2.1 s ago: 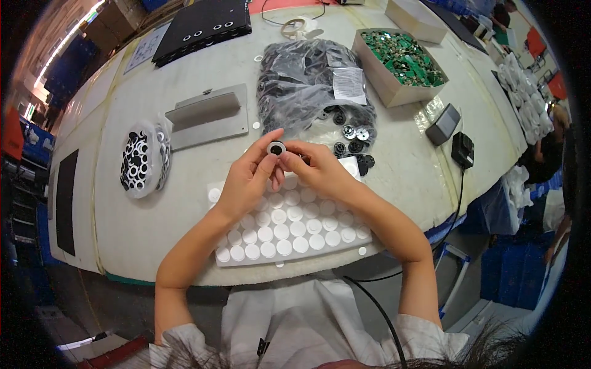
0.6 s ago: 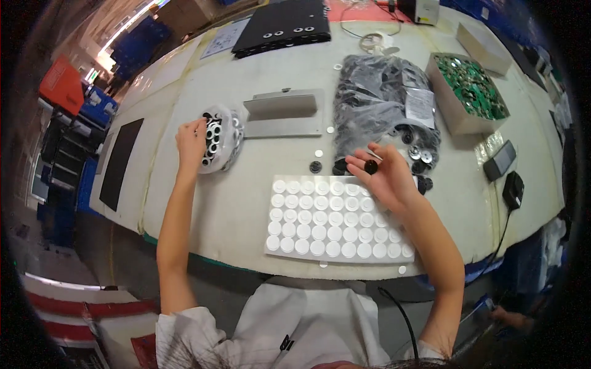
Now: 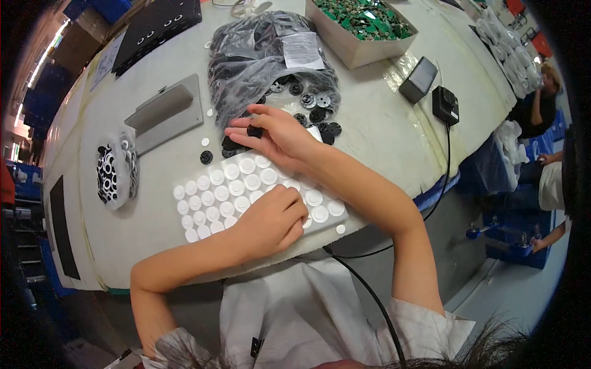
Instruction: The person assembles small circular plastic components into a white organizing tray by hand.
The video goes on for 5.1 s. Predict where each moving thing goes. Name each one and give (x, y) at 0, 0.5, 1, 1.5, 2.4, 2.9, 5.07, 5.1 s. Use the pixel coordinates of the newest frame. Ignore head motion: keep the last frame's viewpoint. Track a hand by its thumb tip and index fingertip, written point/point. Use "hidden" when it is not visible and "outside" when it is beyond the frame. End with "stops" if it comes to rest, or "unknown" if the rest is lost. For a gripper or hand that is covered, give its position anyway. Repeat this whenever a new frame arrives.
black plastic disc: (254, 131) (252, 145) (249, 143) (238, 134) hidden hidden hidden hidden
black plastic disc: (206, 157) (206, 157) (206, 157) (206, 157) (206, 157) (214, 155) (226, 151) (226, 150)
white adhesive ring: hidden (245, 145) (249, 143) (238, 134) hidden hidden hidden hidden
left hand: (295, 223)/(307, 213) (240, 144)/(244, 139) (242, 142)/(243, 132) (228, 139)/(235, 131) (112, 145)/(116, 139) (221, 159)/(216, 150) (214, 142)/(223, 142) (215, 141)/(225, 140)
right hand: (253, 120)/(249, 107) (261, 101)/(243, 118) (252, 110)/(236, 117) (245, 137)/(247, 148) (240, 136)/(253, 111) (237, 142)/(249, 131) (230, 148)/(240, 164) (230, 147)/(240, 164)

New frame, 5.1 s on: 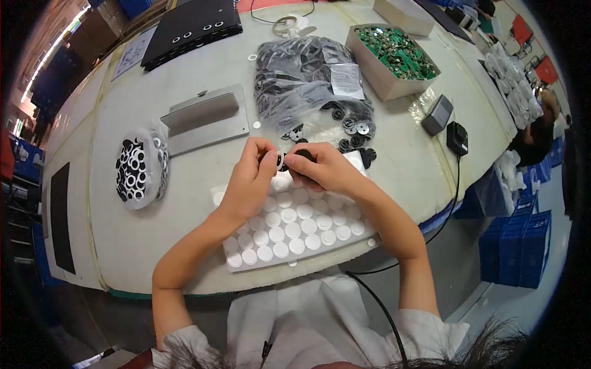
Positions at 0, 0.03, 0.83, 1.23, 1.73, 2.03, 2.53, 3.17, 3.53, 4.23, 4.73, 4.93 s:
handful of black plastic discs: (305, 157) (304, 156) (309, 160) (308, 165) (311, 173) (314, 167) (306, 176) (310, 162) (319, 149) (307, 165) (304, 151) (306, 156)
left hand: (270, 152)/(276, 153) (271, 151)/(278, 151) (277, 164)/(286, 150) (279, 162)/(287, 154) (163, 158)/(163, 145) (121, 152)/(118, 150) (289, 150)/(291, 120) (203, 218)/(206, 220) (210, 198)/(218, 199) (199, 195)/(207, 194) (184, 200)/(191, 196) (289, 239)/(297, 228)
right hand: (287, 159)/(292, 175) (287, 159)/(292, 175) (294, 160)/(289, 169) (292, 163)/(296, 178) (301, 154)/(297, 160) (302, 150)/(304, 161) (295, 149)/(291, 162) (300, 141)/(302, 157) (313, 126)/(316, 151) (294, 147)/(304, 169) (287, 134)/(295, 153) (289, 140)/(297, 159)

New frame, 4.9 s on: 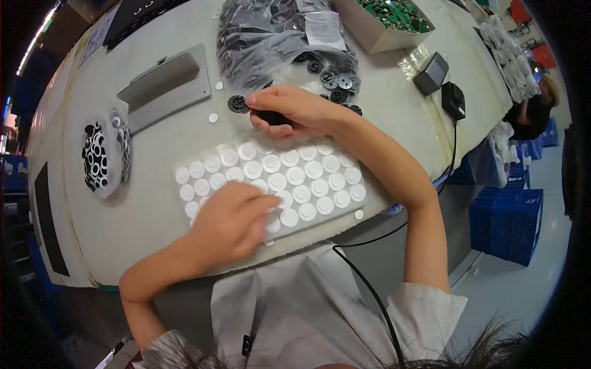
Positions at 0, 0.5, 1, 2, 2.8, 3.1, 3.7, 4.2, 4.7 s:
handful of black plastic discs: (272, 117) (268, 115) (275, 145) hidden (287, 117) (280, 135) (284, 132) (279, 140) (281, 146)
black plastic disc: hidden (231, 117) (240, 152) (247, 153) hidden hidden hidden hidden hidden
left hand: (260, 217)/(268, 204) (275, 202)/(280, 192) (227, 149)/(233, 141) (237, 158)/(244, 142) (80, 144)/(82, 138) (150, 177)/(151, 168) (266, 226)/(278, 211) (281, 216)/(282, 207) (250, 144)/(253, 127)
right hand: (251, 99)/(262, 121) (242, 116)/(256, 135) (251, 154)/(250, 162) (255, 149)/(256, 159) (278, 97)/(272, 105) (267, 115)/(266, 136) (268, 92)/(262, 124) (266, 99)/(263, 131) (265, 112)/(260, 141)

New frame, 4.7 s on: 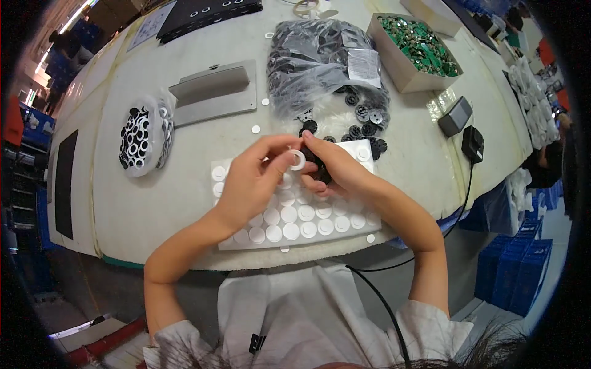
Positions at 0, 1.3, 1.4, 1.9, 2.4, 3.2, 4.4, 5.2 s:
handful of black plastic discs: (316, 166) (317, 159) (317, 159) hidden hidden hidden (334, 142) (324, 150)
black plastic disc: hidden (295, 150) (297, 151) (299, 151) (302, 154) (303, 160) hidden hidden
white adhesive ring: (295, 160) (298, 147) (297, 148) (299, 152) (302, 154) (303, 160) hidden hidden
left hand: (290, 158)/(296, 144) (288, 140)/(286, 139) (290, 143)/(288, 142) (291, 154)/(302, 140) (290, 156)/(303, 135) (294, 155)/(302, 146) (119, 131)/(127, 130) (277, 220)/(290, 207)
right hand: (307, 134)/(298, 158) (299, 157)/(293, 148) (297, 159)/(290, 149) (303, 155)/(297, 157) (302, 152)/(299, 155) (308, 149)/(307, 161) (328, 125)/(322, 124) (321, 112)/(316, 142)

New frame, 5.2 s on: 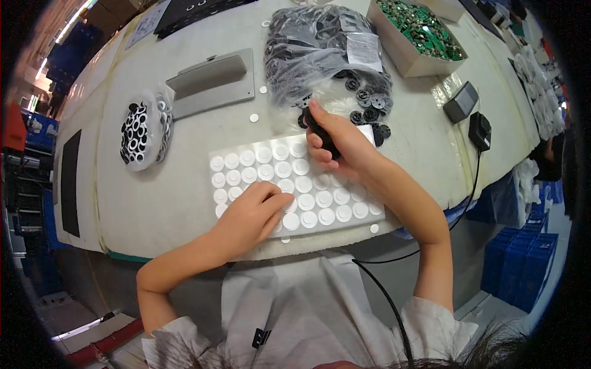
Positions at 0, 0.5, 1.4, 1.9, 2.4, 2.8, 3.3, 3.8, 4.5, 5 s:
handful of black plastic discs: (323, 137) (321, 151) hidden hidden (320, 152) (312, 149) (333, 170) hidden hidden hidden
black plastic disc: hidden (300, 129) (294, 131) (299, 147) hidden hidden hidden hidden hidden hidden
black plastic disc: hidden hidden hidden hidden hidden hidden (304, 139) (290, 155) (291, 144) (287, 150)
left hand: (277, 210)/(290, 197) (286, 202)/(286, 195) (291, 134)/(296, 119) (291, 139)/(295, 130) (121, 120)/(118, 114) (180, 155)/(183, 141) (278, 227)/(288, 221) (276, 149)/(279, 143) (285, 149)/(295, 131) (275, 144)/(283, 133)
right hand: (318, 97)/(314, 128) (306, 114)/(315, 147) (299, 139)/(291, 142) (304, 136)/(304, 151) (310, 134)/(302, 130) (298, 124)/(301, 146) (304, 123)/(316, 155) (292, 152)/(291, 173) (295, 155)/(293, 151) (297, 142)/(295, 148)

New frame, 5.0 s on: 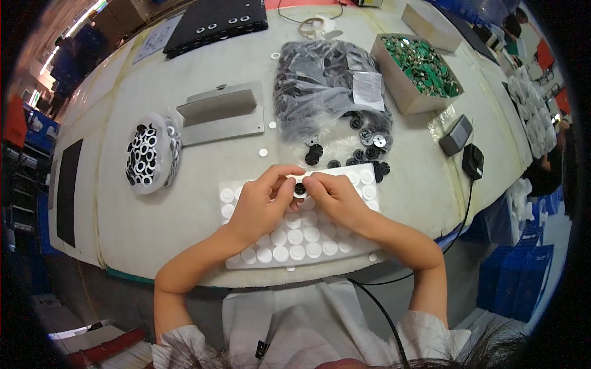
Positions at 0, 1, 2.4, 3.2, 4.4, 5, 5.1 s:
black plastic disc: hidden (304, 184) (307, 186) (307, 191) hidden hidden (264, 172)
left hand: (290, 183)/(297, 173) (265, 241)/(276, 229) (301, 185)/(300, 187) (295, 186)/(301, 177) (306, 205)/(316, 189) (260, 159)/(267, 154) (258, 169)/(265, 164)
right hand: (310, 182)/(307, 187) (310, 186)/(297, 177) (306, 193)/(302, 194) (312, 189)/(311, 196) (317, 134)/(287, 141) (269, 166)/(264, 170) (267, 172)/(264, 179)

